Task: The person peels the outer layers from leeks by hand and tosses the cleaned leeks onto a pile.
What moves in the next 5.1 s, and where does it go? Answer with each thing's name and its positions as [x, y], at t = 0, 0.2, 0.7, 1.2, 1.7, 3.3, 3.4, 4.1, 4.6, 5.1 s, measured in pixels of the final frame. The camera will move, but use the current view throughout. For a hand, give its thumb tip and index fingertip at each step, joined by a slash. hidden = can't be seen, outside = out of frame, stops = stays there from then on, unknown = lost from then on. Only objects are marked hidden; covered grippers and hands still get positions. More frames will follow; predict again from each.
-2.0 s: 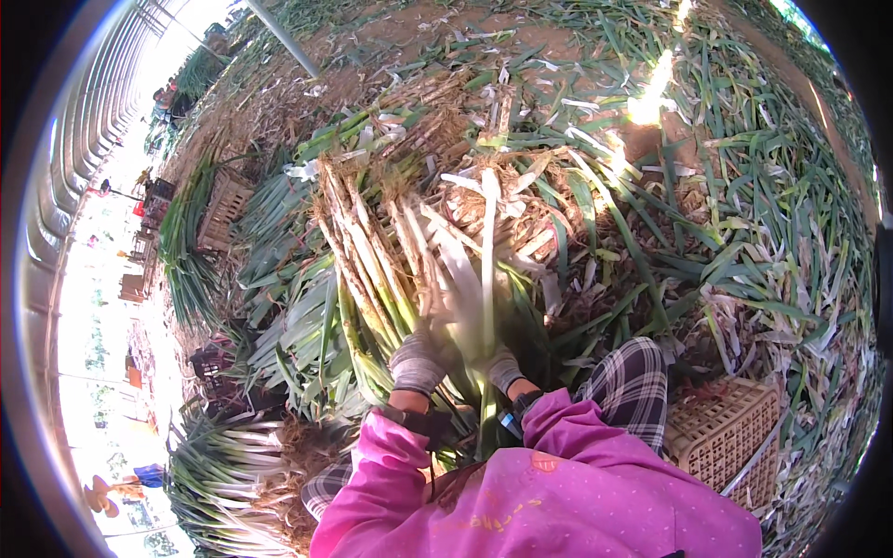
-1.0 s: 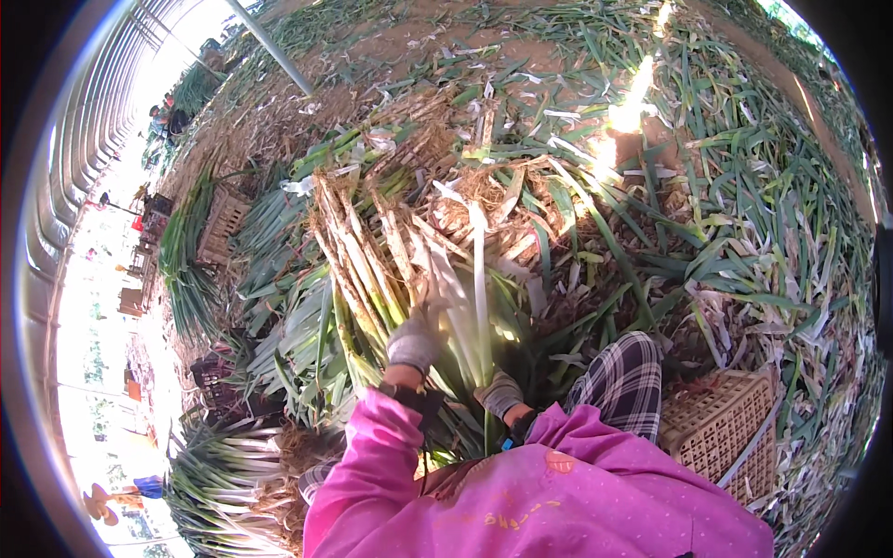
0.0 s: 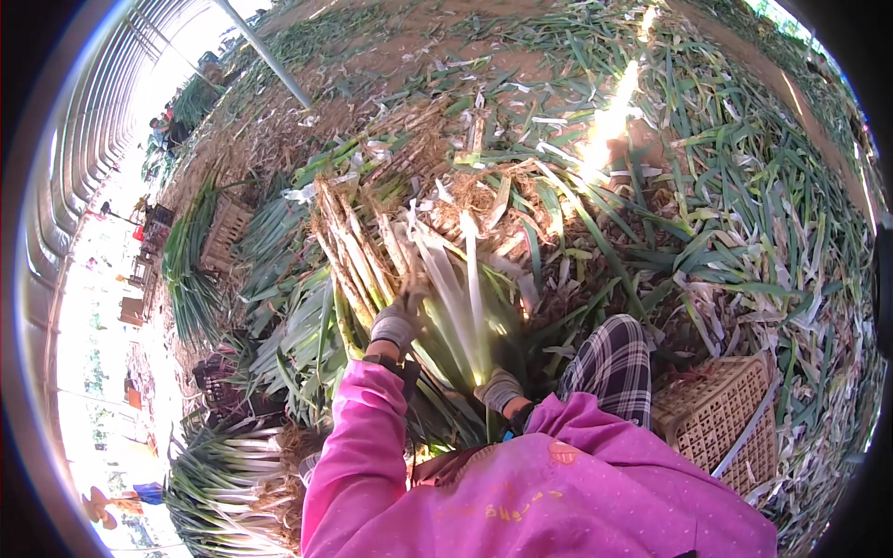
first bunch of leeks: [477, 335] [473, 333] [508, 306] [459, 322] [467, 318] [477, 344] [485, 345] [473, 345] [473, 334] [454, 346]
brown air nozzle with hose: [406, 299] [402, 297] [378, 348] [424, 403] [431, 386] [409, 306] [419, 311] [402, 421] [423, 407] [396, 391]
left hand: [424, 313]/[403, 300] [419, 310]/[405, 288] [394, 366]/[375, 348] [442, 424]/[427, 402] [438, 400]/[435, 383] [417, 323]/[406, 305] [419, 338]/[408, 317] [437, 436]/[413, 412] [437, 428]/[411, 408] [413, 406]/[412, 389]
right hand: [478, 384]/[491, 375] [475, 384]/[489, 374] [494, 345]/[490, 333] [462, 343]/[454, 345] [454, 357]/[454, 349] [465, 393]/[468, 388] [464, 391]/[467, 387] [484, 371]/[477, 371] [452, 364]/[450, 366] [444, 370]/[444, 375]

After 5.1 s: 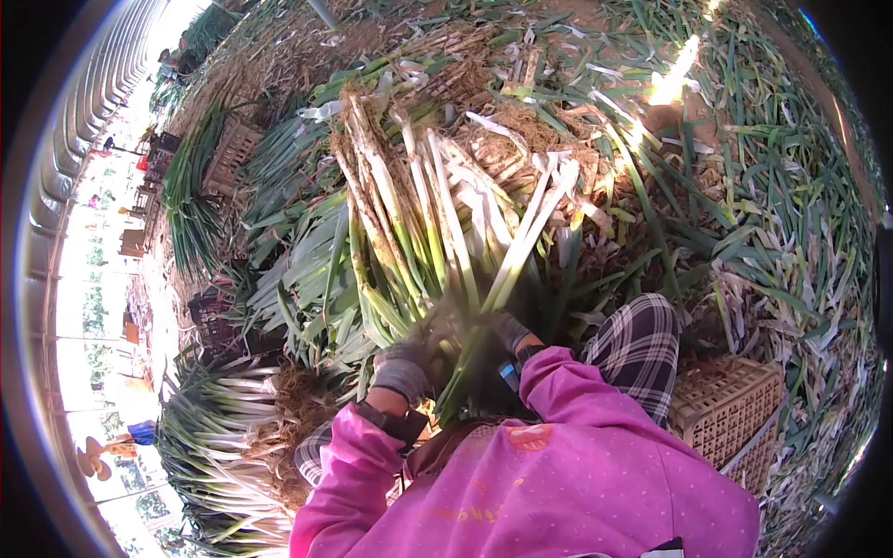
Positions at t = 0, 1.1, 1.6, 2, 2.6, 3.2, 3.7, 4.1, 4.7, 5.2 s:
first bunch of leeks: [502, 286] [544, 288] [532, 282] [518, 227] [546, 259] [542, 281] [572, 292] [578, 291] [577, 299] [561, 333]
brown air nozzle with hose: [438, 332] [487, 311] hidden hidden hidden [435, 337] stops
left hand: [453, 351]/[454, 330] [487, 338]/[482, 309] [477, 251]/[464, 240] [542, 265]/[531, 238] [502, 311]/[515, 305] [515, 307]/[532, 310] [508, 319]/[523, 327] [556, 344]/[539, 307] [553, 342]/[535, 314] [536, 391]/[527, 362]
right hand: [487, 310]/[485, 316] [505, 330]/[506, 329] [491, 357]/[498, 344] [484, 365]/[493, 351] [788, 152]/[793, 136] [767, 164]/[767, 151] [757, 177]/[766, 169] [658, 229]/[645, 153] [683, 182]/[690, 169] [668, 204]/[664, 178]

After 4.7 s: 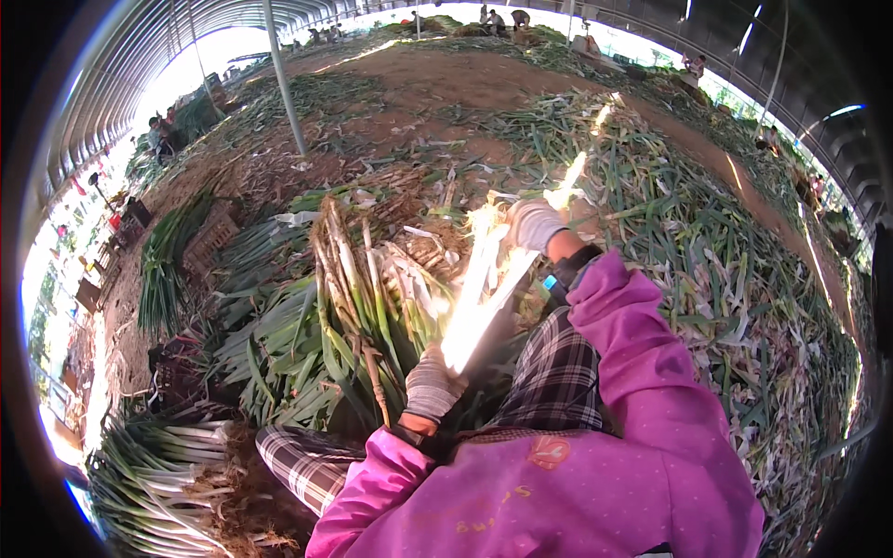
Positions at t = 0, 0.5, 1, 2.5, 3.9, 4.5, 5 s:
first bunch of leeks: [467, 324] [458, 333] [497, 285] [178, 431] hidden hidden hidden
second bunch of leeks: hidden hidden hidden [432, 309] [481, 327] [402, 343] [423, 346]
brown air nozzle with hose: [368, 357] [368, 357] [368, 357] [368, 357] [430, 311] [397, 363] [380, 302]
left hand: [458, 365]/[440, 347] [449, 377]/[438, 355] [491, 312]/[481, 297] [265, 433]/[253, 416] [435, 348]/[424, 326] [401, 398]/[387, 390] [392, 323]/[382, 311]
right hand: [516, 228]/[522, 222] [515, 250]/[511, 236] [514, 222]/[500, 191] [428, 312]/[430, 313] [474, 352]/[480, 346] [401, 365]/[409, 361] [411, 388]/[424, 370]

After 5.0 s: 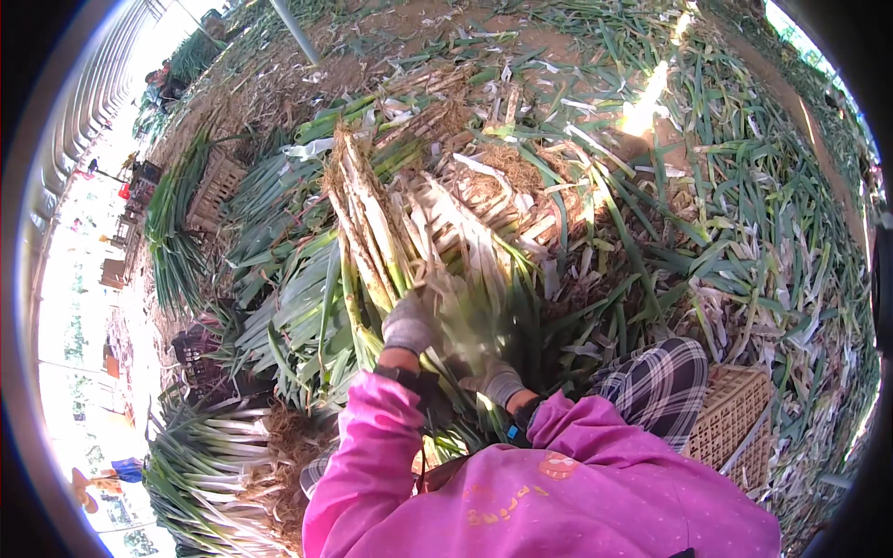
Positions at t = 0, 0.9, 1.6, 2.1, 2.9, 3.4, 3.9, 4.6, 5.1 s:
second bunch of leeks: [477, 321] [530, 271] [423, 301] [450, 319] [465, 316] [456, 321] [502, 324] [429, 305] [484, 282]
brown air nozzle with hose: [420, 290] [411, 393] [384, 397] [384, 360] [366, 277] [364, 316] [394, 418] [367, 418] [381, 411]
left hand: [439, 312]/[423, 293] [422, 413]/[405, 386] [397, 418]/[382, 396] [402, 380]/[390, 361] [364, 293]/[352, 287] [377, 331]/[378, 303] [392, 422]/[387, 405] [407, 408]/[398, 386] [409, 412]/[409, 391]
right hand: [463, 378]/[479, 349] [526, 294]/[532, 273] [418, 344]/[427, 332] [449, 364]/[447, 347] [459, 380]/[459, 359] [458, 378]/[463, 351] [480, 379]/[472, 357] [456, 322]/[454, 324] [469, 310]/[471, 308]

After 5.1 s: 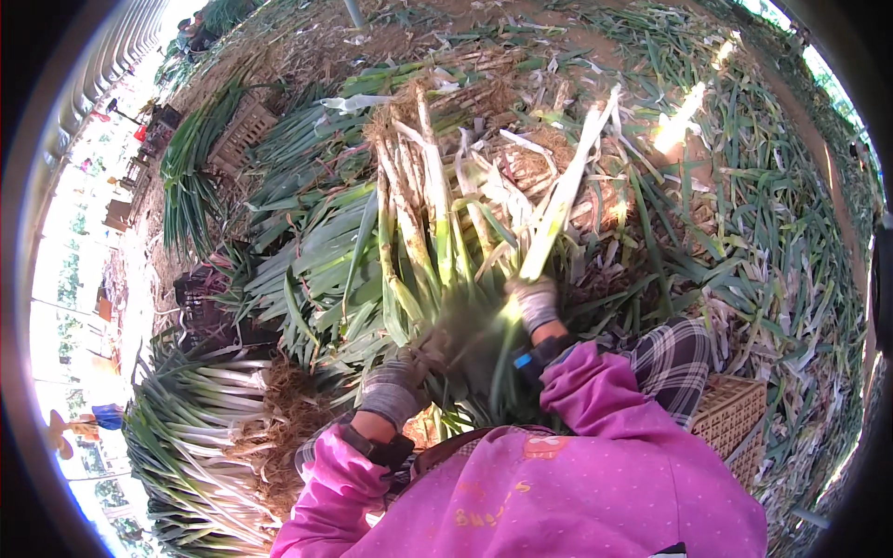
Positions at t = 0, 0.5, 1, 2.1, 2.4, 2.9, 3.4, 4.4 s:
second bunch of leeks: [539, 254] [468, 259] [458, 241] [534, 289] [509, 290] [542, 292] [597, 300] [457, 286]
brown air nozzle with hose: [426, 356] [431, 273] [420, 226] [488, 220] [441, 216] [495, 277] [464, 362] [400, 336]
left hand: [447, 365]/[449, 344] [426, 308]/[422, 279] [434, 241]/[421, 224] [490, 242]/[503, 221] [472, 226]/[483, 211] [481, 311]/[483, 293] [460, 392]/[444, 368] [409, 370]/[407, 345]
right hand: [519, 277]/[521, 277] [439, 301]/[445, 298] [436, 299]/[441, 296] [523, 343]/[517, 341] [522, 347]/[516, 345] [523, 342]/[517, 338] [590, 327]/[569, 295] [448, 346]/[439, 335]

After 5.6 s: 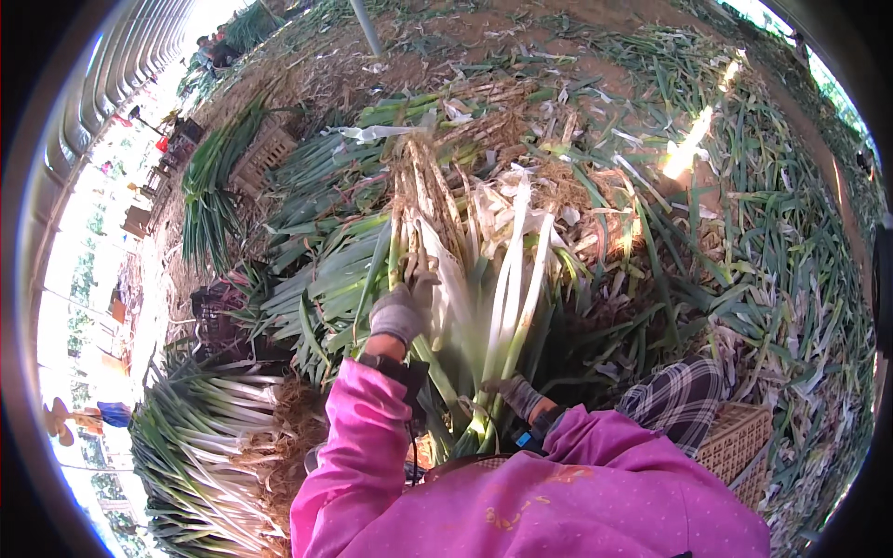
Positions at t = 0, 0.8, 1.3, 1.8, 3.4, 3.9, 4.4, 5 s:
second bunch of leeks: [502, 335] [503, 336] [525, 340] [524, 288] [598, 350] [590, 342] [615, 431] hidden
brown air nozzle with hose: [417, 290] [413, 299] [431, 356] hidden [451, 370] stops
left hand: [426, 303]/[409, 284] [427, 321]/[421, 298] [443, 373]/[429, 339] [527, 315]/[499, 272] [561, 353]/[574, 352] [526, 410]/[541, 369] [640, 469]/[627, 417] unknown
right hand: [482, 382]/[483, 376] [480, 382]/[481, 377] [495, 381]/[492, 379] [486, 415]/[488, 402] [746, 271]/[778, 220] [755, 183]/[753, 176] [568, 470]/[586, 350] [407, 301]/[406, 157]

